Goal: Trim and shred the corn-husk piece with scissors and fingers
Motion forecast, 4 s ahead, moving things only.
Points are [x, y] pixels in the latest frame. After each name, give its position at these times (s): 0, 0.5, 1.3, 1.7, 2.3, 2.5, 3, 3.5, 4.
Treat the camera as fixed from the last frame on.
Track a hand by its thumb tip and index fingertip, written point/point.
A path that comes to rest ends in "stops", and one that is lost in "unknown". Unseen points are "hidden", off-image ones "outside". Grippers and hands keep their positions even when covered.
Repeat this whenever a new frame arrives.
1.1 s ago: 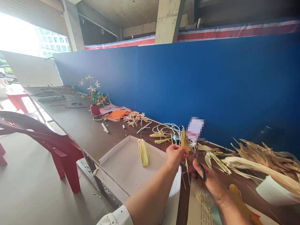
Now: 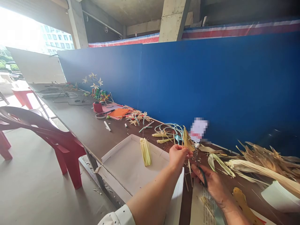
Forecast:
pale yellow corn-husk piece: [187, 141] [189, 142] [189, 143] [189, 142] [189, 142] [189, 142] [193, 146] [195, 147] [195, 147]
left hand: [190, 148]/[184, 149] [192, 149]/[185, 149] [191, 151]/[187, 150] [190, 150]/[187, 150] [189, 149]/[185, 149] [189, 149]/[185, 149] [191, 150]/[188, 151] [193, 151]/[190, 152] [195, 151]/[190, 153]
right hand: [193, 165]/[190, 165] [193, 166]/[190, 165] [193, 166]/[192, 167] [193, 167]/[192, 168] [193, 166]/[190, 167] [193, 166]/[190, 167] [194, 166]/[191, 167] [195, 166]/[193, 170] [195, 165]/[200, 178]

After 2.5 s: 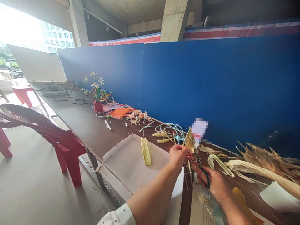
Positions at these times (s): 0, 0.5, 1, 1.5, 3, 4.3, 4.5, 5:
pale yellow corn-husk piece: [189, 142] [193, 146] [196, 147] stops
left hand: [189, 149]/[185, 149] [191, 150]/[189, 150] [193, 151]/[190, 152] [195, 151]/[191, 152] [196, 153]/[191, 154] [196, 150]/[190, 152] stops
right hand: [193, 166]/[190, 167] [195, 165]/[191, 167] [195, 165]/[193, 170] [196, 165]/[200, 177] [197, 165]/[197, 173] [196, 166]/[191, 165] stops

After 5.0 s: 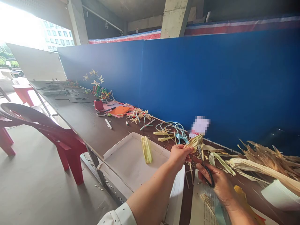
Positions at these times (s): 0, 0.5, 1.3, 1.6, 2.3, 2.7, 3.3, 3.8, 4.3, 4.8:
right hand: [196, 165]/[193, 163] [199, 164]/[200, 172] [198, 164]/[205, 176] [199, 163]/[206, 177] [199, 164]/[195, 162] [199, 166]/[196, 163] [200, 164]/[202, 171] [200, 164]/[197, 162] [194, 164]/[189, 164] [193, 165]/[189, 164]

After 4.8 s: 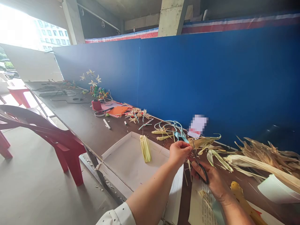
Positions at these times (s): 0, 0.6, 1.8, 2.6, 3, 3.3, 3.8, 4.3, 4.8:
pale yellow corn-husk piece: [199, 142] [201, 142] [193, 139] [194, 138] [194, 141] [195, 138] [192, 139] [192, 138] [188, 137]
left hand: [196, 146]/[191, 148] [192, 147]/[191, 147] [190, 140]/[184, 143] [193, 143]/[186, 144] [195, 146]/[188, 145] [195, 146]/[189, 146] [195, 146]/[187, 148] [192, 143]/[186, 145] [191, 143]/[185, 146]

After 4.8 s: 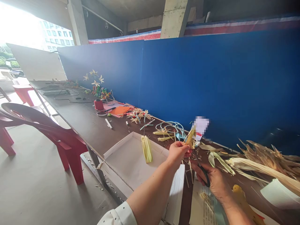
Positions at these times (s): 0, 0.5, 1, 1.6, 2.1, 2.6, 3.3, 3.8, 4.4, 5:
left hand: [193, 144]/[187, 147] [192, 142]/[186, 146] [191, 144]/[187, 147] [191, 147]/[187, 148] [193, 148]/[189, 150] [189, 148]/[188, 141] [192, 142]/[189, 136] [193, 145]/[188, 148] [194, 146]/[189, 149] [192, 145]/[188, 147]

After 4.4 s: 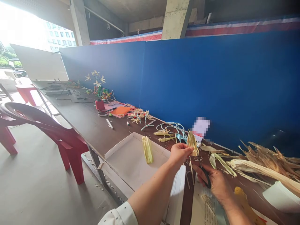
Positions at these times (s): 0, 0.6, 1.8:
right hand: [194, 168]/[190, 164] [194, 167]/[192, 166] [194, 167]/[194, 171]

